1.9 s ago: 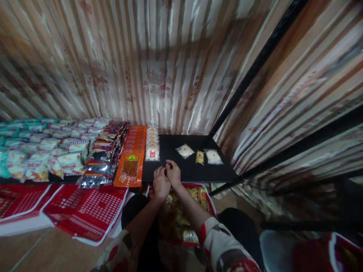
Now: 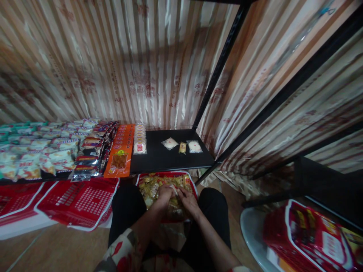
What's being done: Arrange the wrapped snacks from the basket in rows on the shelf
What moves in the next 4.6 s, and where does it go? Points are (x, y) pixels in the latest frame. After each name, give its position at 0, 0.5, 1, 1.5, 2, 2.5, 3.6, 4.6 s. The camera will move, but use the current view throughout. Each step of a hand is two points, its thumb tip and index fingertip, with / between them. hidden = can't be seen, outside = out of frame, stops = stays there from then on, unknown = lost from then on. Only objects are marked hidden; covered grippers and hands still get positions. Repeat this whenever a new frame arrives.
round white rice cracker packet with red label: (174, 190) (171, 186) (167, 182) (161, 178) (158, 176) (157, 172) (148, 158) (145, 152)
left hand: (173, 191)/(173, 189) (169, 185)/(168, 184) (159, 178)/(158, 180) (152, 178)/(150, 179) (144, 173)/(148, 176) (148, 173)/(145, 174) (143, 169)/(141, 159) (142, 164)/(142, 154)
right hand: (178, 190)/(176, 187) (174, 191)/(172, 185) (168, 186)/(165, 182) (159, 182)/(156, 178) (156, 180)/(154, 176) (156, 173)/(155, 171) (146, 157)/(148, 151) (144, 150)/(145, 147)

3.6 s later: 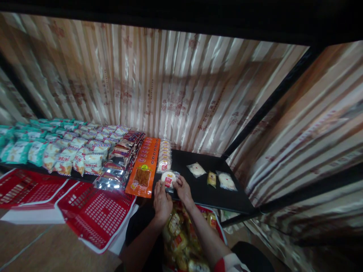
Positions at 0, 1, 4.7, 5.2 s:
round white rice cracker packet with red label: (169, 181) (165, 171) stops
left hand: (167, 196)/(166, 182) (166, 188)/(166, 176) unknown
right hand: (173, 182)/(174, 175) (169, 172)/(170, 168) unknown

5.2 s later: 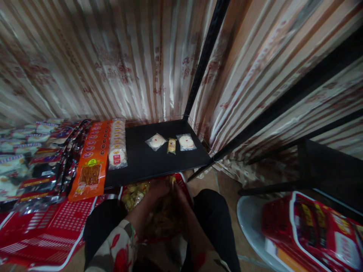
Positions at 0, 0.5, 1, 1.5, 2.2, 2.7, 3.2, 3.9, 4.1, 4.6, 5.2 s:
round white rice cracker packet with red label: hidden hidden hidden (169, 190) (162, 192) (149, 192) (141, 194) (133, 207) (132, 207) (132, 201) (127, 187)
clear plastic bag of yellow wrapped snacks: (156, 208) (150, 203) (152, 203) (151, 206) (148, 214) (148, 214) (148, 214) (146, 224) (145, 223) (148, 222) (149, 217)
left hand: (170, 183)/(168, 186) (159, 191)/(159, 192) (153, 194)/(150, 185) (158, 196)/(159, 185) (158, 198)/(163, 195) (145, 196)/(151, 197) (134, 196)/(141, 196) (135, 203)/(139, 203) (130, 197)/(134, 202) (121, 193)/(127, 193) (120, 187)/(122, 184)

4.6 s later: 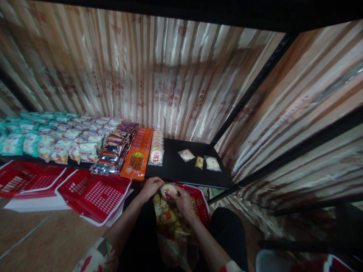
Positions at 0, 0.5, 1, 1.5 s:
round white rice cracker packet with red label: (168, 192) (165, 181) (161, 172) (157, 163)
left hand: (162, 183)/(164, 185) (160, 179)/(160, 177) (155, 168)/(155, 165) (151, 166)/(153, 161)
right hand: (169, 191)/(168, 189) (169, 180)/(167, 179) (166, 172)/(166, 171) (161, 163)/(161, 163)

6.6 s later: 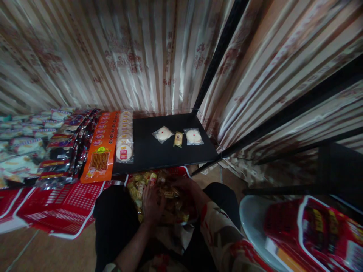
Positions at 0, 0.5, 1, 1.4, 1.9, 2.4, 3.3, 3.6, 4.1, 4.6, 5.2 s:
round white rice cracker packet with red label: hidden hidden hidden hidden hidden hidden hidden (171, 181) (165, 189) (161, 195) (164, 194)
left hand: (162, 196)/(159, 188) (160, 195)/(158, 189) (161, 195)/(159, 190) (163, 195)/(160, 184) (170, 193)/(168, 183) (169, 189)/(170, 182) (174, 216)/(173, 197) (165, 212)/(167, 202) (155, 196)/(158, 197) unknown

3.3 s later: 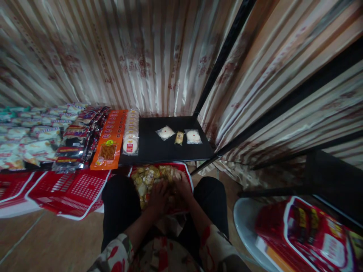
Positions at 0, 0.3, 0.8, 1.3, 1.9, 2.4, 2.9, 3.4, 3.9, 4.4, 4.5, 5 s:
round white rice cracker packet with red label: hidden (170, 175) (166, 180) (161, 185) (164, 184) (164, 180) (153, 171) (145, 156) (132, 152) (131, 149) (131, 149) (131, 146)
left hand: (172, 205)/(172, 188) (164, 200)/(167, 193) (156, 186)/(158, 188) unknown
right hand: (175, 176)/(176, 171) (172, 185)/(169, 176) (167, 192)/(163, 183) (166, 185)/(158, 175) (167, 185)/(165, 178) (166, 177)/(169, 174) (157, 171)/(159, 169) (148, 157)/(152, 157) (136, 153)/(140, 153) (136, 151)/(138, 151) (136, 151)/(138, 150) (135, 147)/(137, 147)

